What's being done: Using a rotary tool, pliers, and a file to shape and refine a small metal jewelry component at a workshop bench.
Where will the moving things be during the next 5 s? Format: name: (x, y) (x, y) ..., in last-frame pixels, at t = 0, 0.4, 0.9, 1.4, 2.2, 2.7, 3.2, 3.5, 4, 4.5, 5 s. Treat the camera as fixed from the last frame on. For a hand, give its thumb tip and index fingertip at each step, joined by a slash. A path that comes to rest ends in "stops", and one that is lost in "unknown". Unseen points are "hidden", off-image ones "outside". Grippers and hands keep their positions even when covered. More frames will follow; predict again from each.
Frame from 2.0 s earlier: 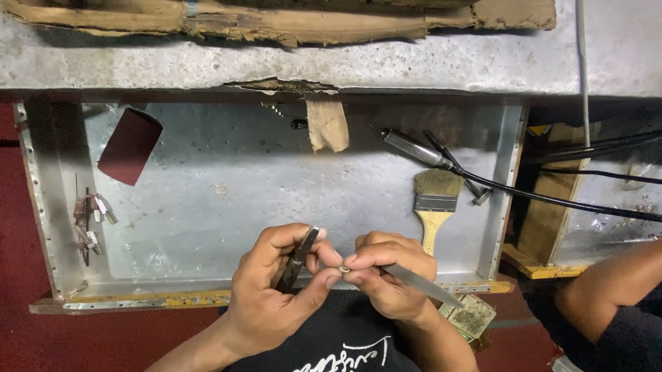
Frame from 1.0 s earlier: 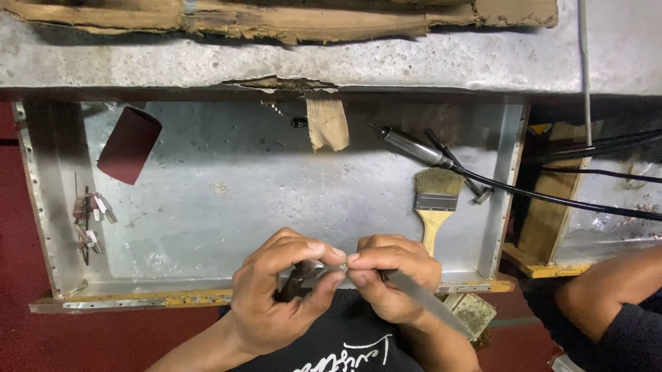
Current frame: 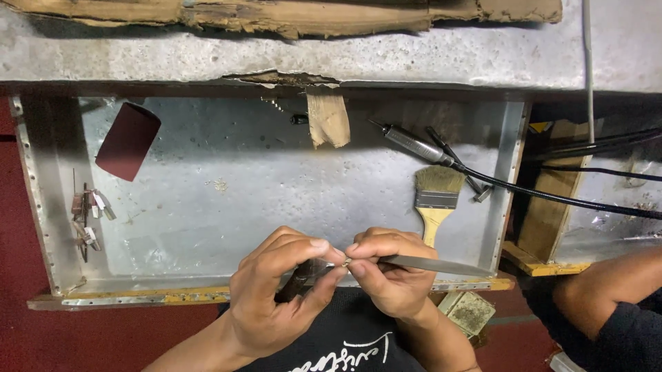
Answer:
dark-handled pliers: (301, 278) (309, 274) (309, 264) (307, 194) (303, 189) (296, 181) stops
flat metal hand file: (427, 265) (445, 246) (409, 225) (354, 179) (349, 154) (352, 181) (350, 164) (353, 179) (349, 152) (358, 182) (351, 161)
small metal jewelry piece: (346, 262) (366, 250) (357, 227) (334, 152) stops
left hand: (343, 270)/(321, 247) (304, 302)/(338, 234) (307, 281)/(340, 226) (316, 201)/(323, 148) (308, 196)/(323, 148) (302, 191)/(321, 143) stops
right hand: (351, 262)/(350, 251) (369, 247)/(368, 241) (361, 228)/(365, 207) (350, 219)/(364, 186) (345, 198)/(355, 168) (355, 223)/(361, 193) (349, 206)/(357, 176) (353, 221)/(360, 191) (348, 201)/(359, 169) (363, 221)/(368, 192) (353, 204)/(361, 174)

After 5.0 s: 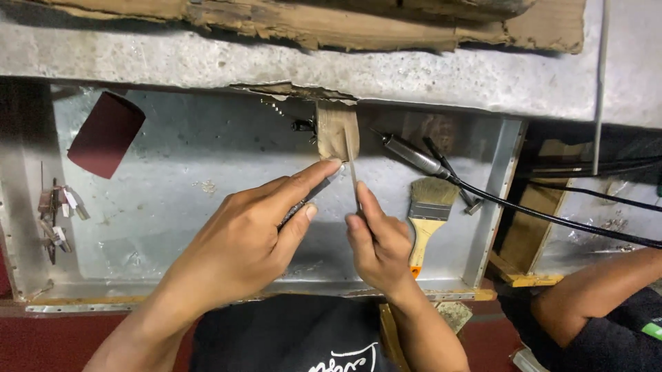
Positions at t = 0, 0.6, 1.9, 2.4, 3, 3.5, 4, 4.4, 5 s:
dark-handled pliers: (306, 199) (307, 204) (336, 284) (338, 275) (323, 273) (289, 185) (283, 180) (278, 178) (284, 173)
flat metal hand file: (353, 174) (349, 193) (446, 202) (431, 192) (412, 185) (362, 181) (346, 188) (349, 186) (354, 189)
small metal jewelry piece: (343, 166) (342, 167) (373, 257) (373, 254) (368, 239) (342, 164) (334, 159) (334, 157) (339, 155)
left hand: (312, 212)/(335, 161) (311, 215)/(331, 163) (298, 313)/(357, 256) (299, 297)/(358, 248) (313, 287)/(357, 235) (289, 177)/(337, 163) (276, 172)/(329, 159) (272, 172)/(329, 155) (258, 164)/(334, 149)
right hand: (353, 218)/(363, 188) (339, 236)/(355, 208) (381, 257)/(377, 246) (381, 252)/(371, 244) (379, 240)/(370, 229) (379, 227)/(369, 201) (361, 229)/(365, 199) (365, 229)/(369, 199) (374, 232)/(374, 201)

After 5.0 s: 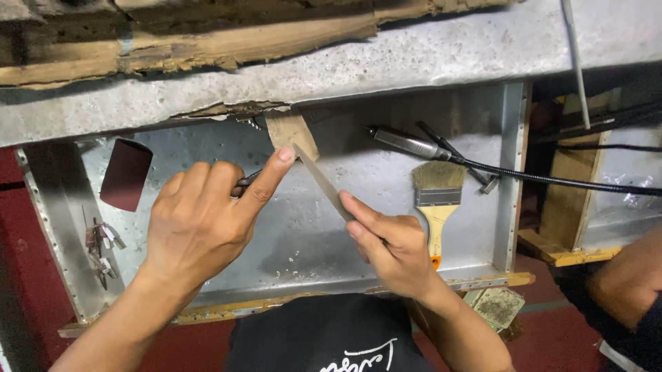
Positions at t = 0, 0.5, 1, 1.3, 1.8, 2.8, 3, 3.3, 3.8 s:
flat metal hand file: (326, 187) (311, 166) (326, 184) (320, 178) (311, 165) (312, 167) (327, 186) (326, 186) (309, 163)
right hand: (354, 227)/(348, 196) (336, 210)/(336, 178) (352, 227)/(347, 196) (344, 220)/(342, 191) (335, 210)/(333, 182) (334, 209)/(333, 181) (350, 228)/(349, 199) (347, 226)/(348, 197) (331, 207)/(331, 177)

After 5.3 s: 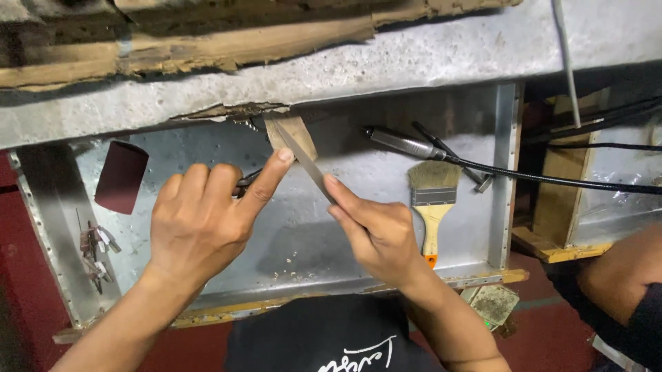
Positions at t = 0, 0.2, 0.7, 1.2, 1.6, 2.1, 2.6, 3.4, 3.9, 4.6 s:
dark-handled pliers: (246, 182) (245, 183) (245, 182) (258, 231) (294, 295) (304, 287) (299, 296) (283, 275) (259, 207) (252, 200)
flat metal hand file: (309, 167) (313, 176) (323, 187) (368, 169) (385, 216) (381, 200) (402, 199) (361, 181) (327, 193) (328, 192)
small metal jewelry piece: (295, 158) (293, 159) (294, 160) (317, 203) (338, 260) (349, 254) (339, 250) (312, 200) (293, 168) (290, 165)
left hand: (222, 176)/(286, 154) (224, 177)/(284, 155) (231, 171)/(284, 154) (274, 221)/(304, 201) (309, 307)/(326, 254) (296, 294)/(328, 251) (296, 317)/(329, 243) (297, 278)/(312, 223) (270, 216)/(284, 165) (259, 213)/(286, 164)
right hand: (333, 209)/(333, 180) (339, 214)/(337, 187) (346, 221)/(344, 193) (362, 222)/(384, 165) (356, 261)/(351, 237) (358, 251)/(351, 242) (355, 251)/(357, 234) (353, 236)/(341, 204) (336, 234)/(339, 199) (341, 231)/(340, 197)

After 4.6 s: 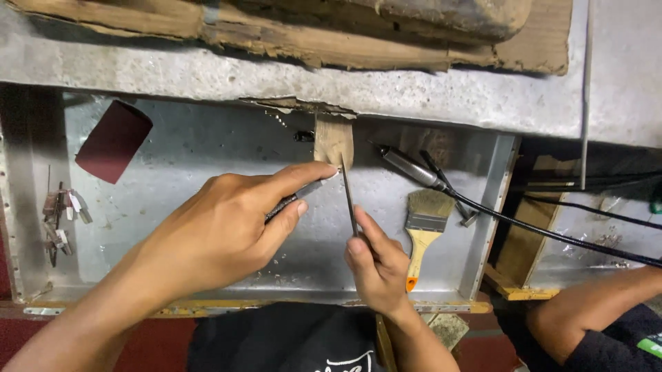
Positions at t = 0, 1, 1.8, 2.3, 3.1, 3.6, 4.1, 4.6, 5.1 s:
dark-handled pliers: (293, 197) (292, 192) (297, 199) (296, 200) (307, 241) (309, 297) (312, 298) (301, 187) (287, 187)
flat metal hand file: (350, 202) (352, 191) (343, 199) (338, 206) (400, 184) (419, 237) (424, 224) (372, 185) (353, 199)
small metal jewelry piece: (338, 170) (339, 169) (339, 171) (336, 170) (350, 220) (365, 271) (367, 265) (335, 163) (339, 167)
left hand: (300, 212)/(331, 168) (297, 206)/(330, 164) (304, 212)/(331, 166) (303, 214)/(331, 166) (312, 258)/(341, 212) (306, 313)/(358, 267) (309, 317)/(359, 266) (287, 201)/(316, 163) (277, 176)/(334, 160)
right hand: (355, 243)/(360, 209) (362, 227)/(365, 198) (342, 244)/(352, 214) (330, 248)/(345, 217) (374, 242)/(392, 185) (366, 272)/(371, 258) (367, 269)/(370, 250) (376, 237)/(388, 208) (367, 243)/(371, 215)

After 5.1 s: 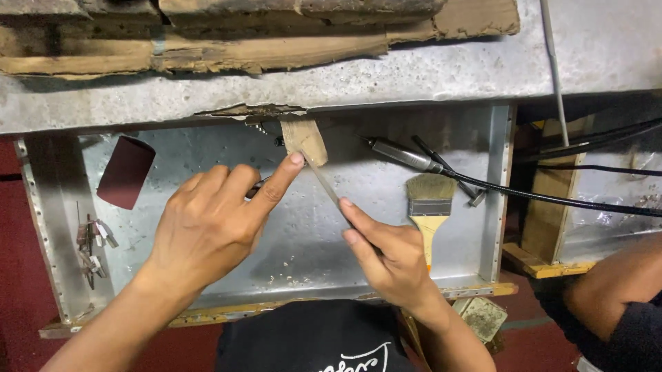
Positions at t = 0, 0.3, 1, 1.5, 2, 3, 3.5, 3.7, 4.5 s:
dark-handled pliers: (258, 188) (288, 271) (259, 203) (299, 266) (301, 271) (269, 184) stops
flat metal hand file: (330, 192) (367, 211) (346, 177) (361, 221) (372, 212) (330, 183) (328, 175) (342, 187) (323, 175)
small metal jewelry piece: (305, 162) (340, 241) (315, 171) (347, 237) (350, 240) (316, 163) stops
left hand: (251, 180)/(296, 156) (292, 286)/(333, 232) (264, 212)/(297, 173) (289, 283)/(337, 232) (289, 281)/(337, 232) (246, 183)/(307, 156) stops
right hand: (349, 233)/(349, 204) (342, 249)/(350, 216) (359, 224)/(366, 187) (348, 243)/(351, 228) (352, 244)/(352, 234) (348, 223)/(347, 197) (352, 213)/(353, 187) (354, 223)/(358, 199) (338, 215)/(341, 193)

